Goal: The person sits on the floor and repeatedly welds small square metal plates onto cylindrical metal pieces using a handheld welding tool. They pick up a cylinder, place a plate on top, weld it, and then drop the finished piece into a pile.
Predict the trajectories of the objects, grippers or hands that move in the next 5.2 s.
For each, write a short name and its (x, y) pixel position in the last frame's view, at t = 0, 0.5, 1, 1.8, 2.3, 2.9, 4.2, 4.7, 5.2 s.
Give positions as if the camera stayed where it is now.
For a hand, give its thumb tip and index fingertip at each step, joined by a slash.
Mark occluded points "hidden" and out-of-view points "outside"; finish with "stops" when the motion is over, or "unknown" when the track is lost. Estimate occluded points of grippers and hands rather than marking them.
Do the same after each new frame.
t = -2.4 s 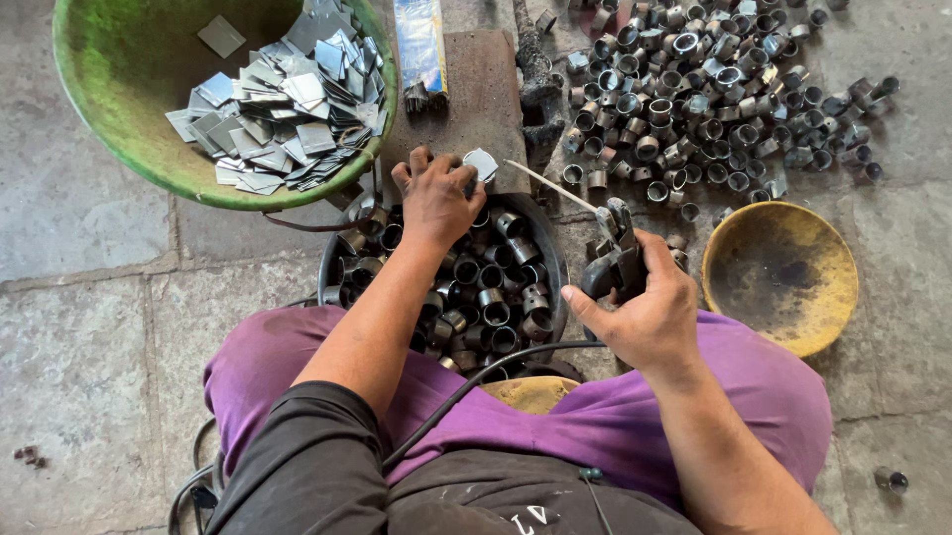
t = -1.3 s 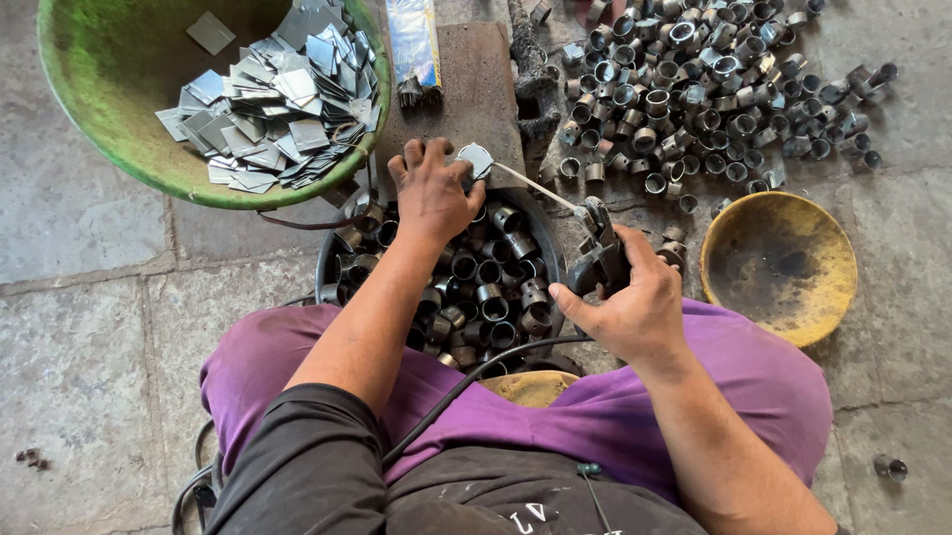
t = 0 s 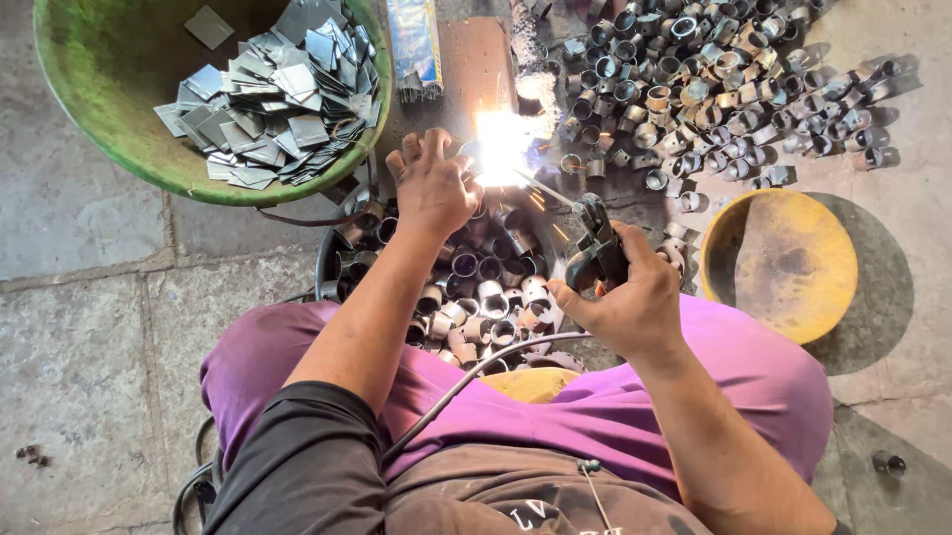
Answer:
welding electrode holder: (597, 248) (609, 241) (594, 250) (574, 252) (573, 254) (605, 243) (656, 233) (746, 234) (676, 217)
square metal plate: (476, 155) (476, 154) (476, 152) (476, 152) (476, 152) (476, 152) (476, 158) (547, 144) hidden
short metal cylinder: hidden hidden (478, 161) (478, 161) (478, 161) (478, 161) (479, 167) (555, 151) (591, 120)
left hand: (475, 191)/(469, 167) (478, 178)/(468, 153) (452, 163)/(454, 120) (415, 120)/(400, 70) (415, 118)/(400, 72) (427, 133)/(417, 87) (485, 177)/(488, 115) (502, 218)/(501, 155) (437, 284)/(432, 265)
right hand: (553, 285)/(592, 233) (561, 273)/(602, 227) (552, 287)/(593, 231) (537, 290)/(566, 240) (536, 291)/(565, 238) (564, 276)/(606, 227) (604, 251)/(651, 221) (709, 233)/(749, 202) (631, 219)/(679, 189)

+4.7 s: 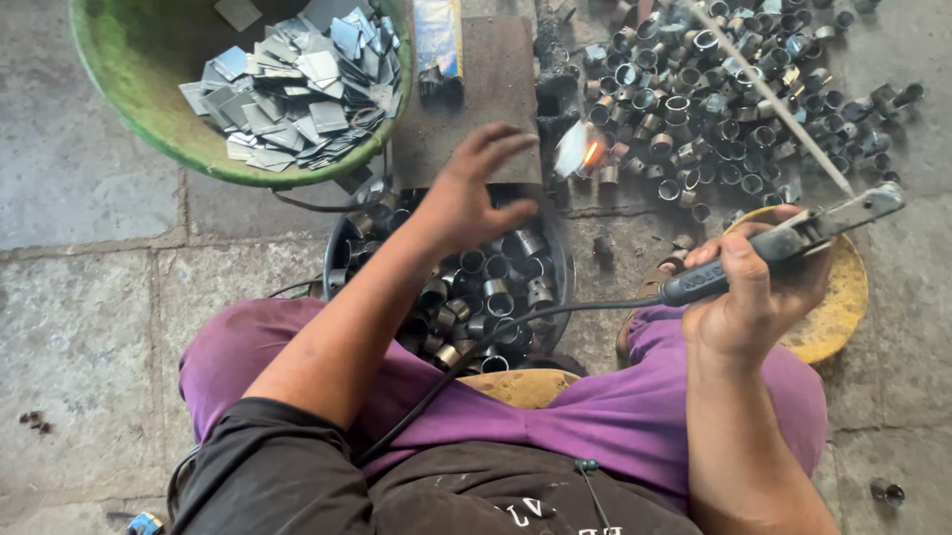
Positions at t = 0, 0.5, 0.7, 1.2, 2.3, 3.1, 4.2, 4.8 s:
welding electrode holder: (773, 247) (703, 226) (693, 233) (704, 242) (692, 241) (675, 246) (602, 250) (604, 249)
short metal cylinder: (585, 155) (624, 125) hidden hidden hidden hidden hidden hidden
square metal plate: hidden hidden hidden hidden (328, 88) (485, 156) stops
left hand: (525, 218)/(528, 156) (451, 281)/(447, 263) (448, 279)/(446, 255) (490, 166)/(482, 154) (339, 107)/(323, 82) (485, 176)/(475, 146) (485, 173)/(476, 158) (484, 173)/(474, 154)
right hand: (736, 244)/(778, 215) (657, 226)/(707, 199) (650, 227)/(695, 203) (665, 241)/(705, 217) (652, 239)/(690, 217) (633, 251)/(671, 221) (557, 278)/(604, 227) (559, 277)/(603, 228)

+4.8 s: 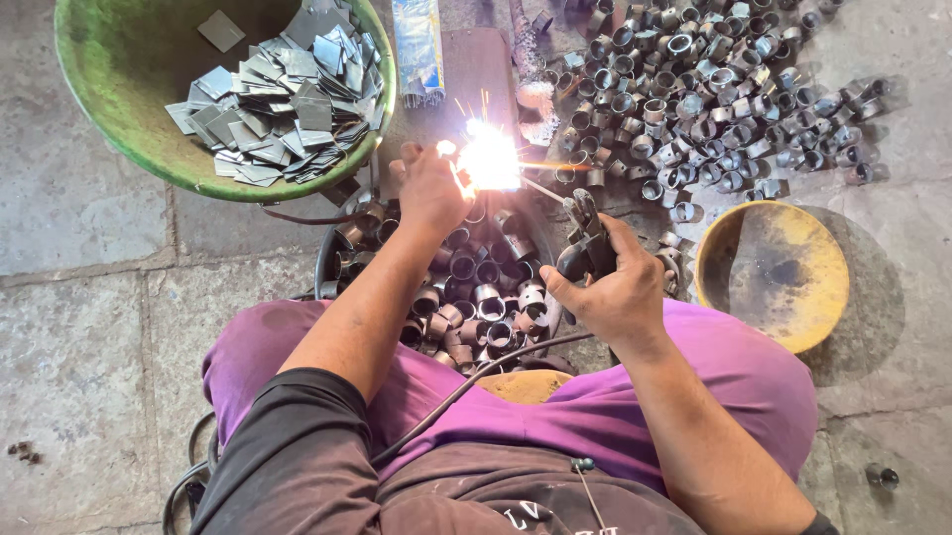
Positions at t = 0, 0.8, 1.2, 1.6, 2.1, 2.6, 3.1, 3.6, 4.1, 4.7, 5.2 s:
welding electrode holder: (588, 242) (583, 244) (565, 248) (564, 248) (579, 243) (664, 228) (686, 227) (706, 233) (697, 233) (690, 229) (685, 230)
square metal plate: (473, 158) (477, 159) (477, 159) (479, 160) (482, 161) (485, 163) (486, 179) hidden hidden hidden hidden
short metal cylinder: hidden hidden hidden hidden hidden hidden hidden hidden (456, 232) (506, 195) (475, 166)
left hand: (471, 180)/(460, 162) (464, 165)/(456, 137) (436, 131)/(426, 102) (438, 128)/(429, 102) (438, 133)/(428, 101) (483, 193)/(490, 129) (493, 192)/(489, 153) (496, 252)/(492, 221) (449, 253)/(447, 236) (502, 219)/(510, 175) (463, 187)/(487, 146)
right hand: (547, 271)/(585, 222) (540, 270)/(577, 221) (527, 277)/(559, 228) (525, 278)/(554, 231) (540, 264)/(572, 222) (641, 221)/(668, 202) (677, 212)/(693, 194) (714, 209)/(717, 196) (698, 214)/(705, 198) (687, 212)/(697, 197) (677, 215)/(688, 197)

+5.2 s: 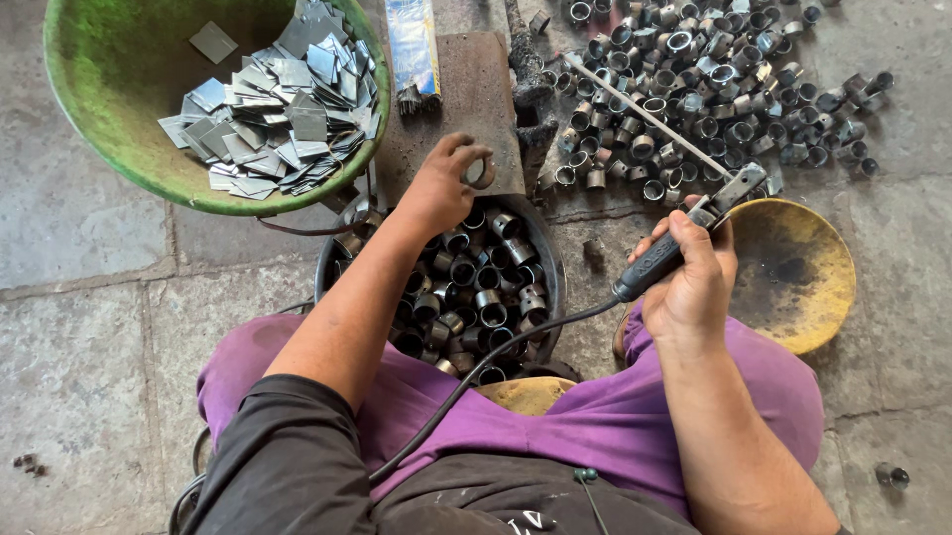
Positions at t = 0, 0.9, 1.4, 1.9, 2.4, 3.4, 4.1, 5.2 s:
welding electrode holder: (689, 233) (683, 237) (677, 239) (676, 238) (677, 236) (648, 242) (601, 246) (590, 246)
left hand: (465, 191)/(488, 150) (431, 133)/(416, 98) (350, 107)/(338, 68) (346, 115)/(340, 110) (360, 103)/(338, 88) (470, 189)/(455, 151) (469, 189)/(462, 158) (471, 196)/(461, 182)
right hand: (680, 218)/(691, 199) (675, 224)/(686, 204) (666, 226)/(681, 205) (663, 228)/(677, 205) (661, 228)/(678, 206) (599, 256)/(645, 225) (557, 273)/(598, 225) (548, 275)/(587, 226)

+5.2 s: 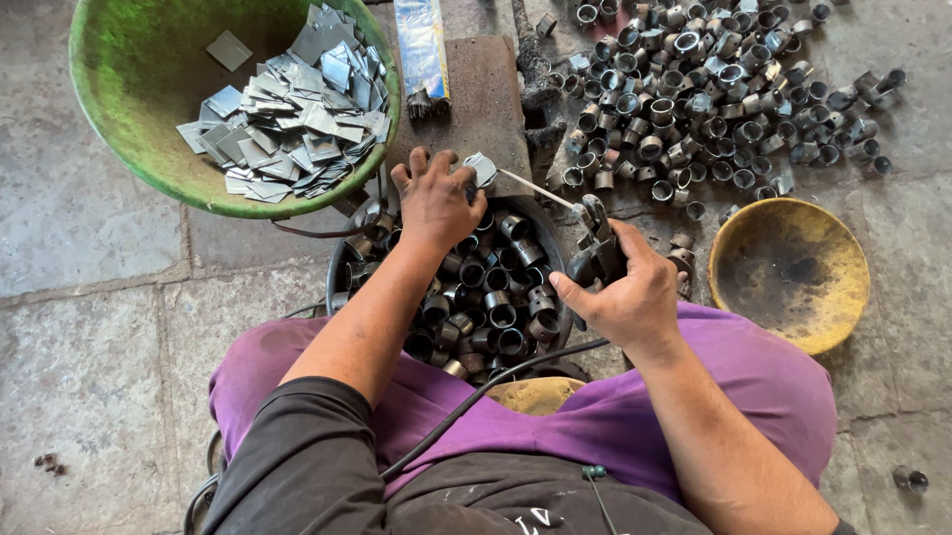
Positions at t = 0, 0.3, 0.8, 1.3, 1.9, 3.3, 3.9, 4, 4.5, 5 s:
welding electrode holder: (597, 248) (595, 248) (594, 249) (594, 250) (593, 250) (573, 248) (568, 246) (566, 246) (653, 227) (698, 211)
left hand: (478, 198)/(468, 185) (477, 192)/(468, 184) (476, 192)/(468, 186) (477, 194)/(469, 183) (479, 197)/(471, 189) (424, 172)/(410, 144) (432, 147)/(421, 125) (431, 148)/(421, 124) (433, 153)/(422, 117) (480, 187)/(472, 121)
right hand: (555, 277)/(594, 228) (555, 277)/(595, 229) (553, 279)/(591, 233) (553, 277)/(593, 229) (553, 279)/(590, 232) (533, 279)/(578, 226) (529, 277)/(568, 225) (530, 276)/(568, 224) (621, 223)/(658, 192) (733, 189)/(703, 185)

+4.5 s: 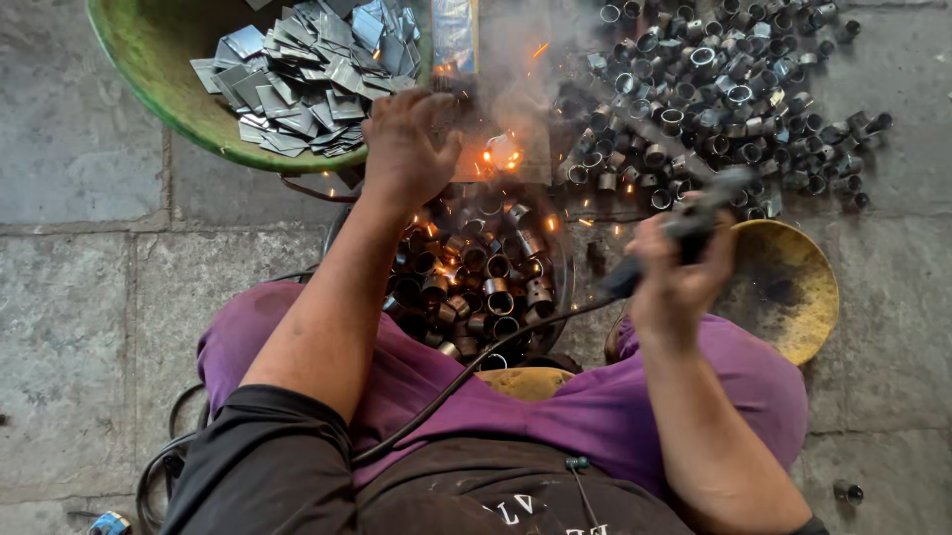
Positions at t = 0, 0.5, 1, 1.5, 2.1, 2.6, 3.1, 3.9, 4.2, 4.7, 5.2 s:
welding electrode holder: (680, 232) (718, 221) (768, 229) (846, 213) (611, 184) (681, 157) (659, 201) (638, 208) (634, 210) (630, 212) (628, 216)
short metal cylinder: hidden hidden hidden hidden hidden (445, 216) (486, 164) (479, 172) stops
left hand: (455, 139)/(448, 101) (495, 179)/(494, 112) (497, 262)/(528, 213) (421, 195)/(413, 177) (398, 241)/(395, 232) (437, 216)/(442, 197) (475, 164)/(481, 144) (345, 122)/(329, 101) (334, 113)/(326, 96) (340, 109)/(316, 96) (342, 91)/(326, 77)
right hand: (650, 225)/(685, 198) (756, 202)/(723, 197) (844, 214)/(772, 203) (915, 191)/(881, 184) (565, 217)/(610, 181) (638, 174)/(677, 151) (619, 224)/(663, 187) (599, 234)/(638, 200) (594, 241)/(634, 201) (588, 244)/(632, 199) (587, 246)/(632, 202)

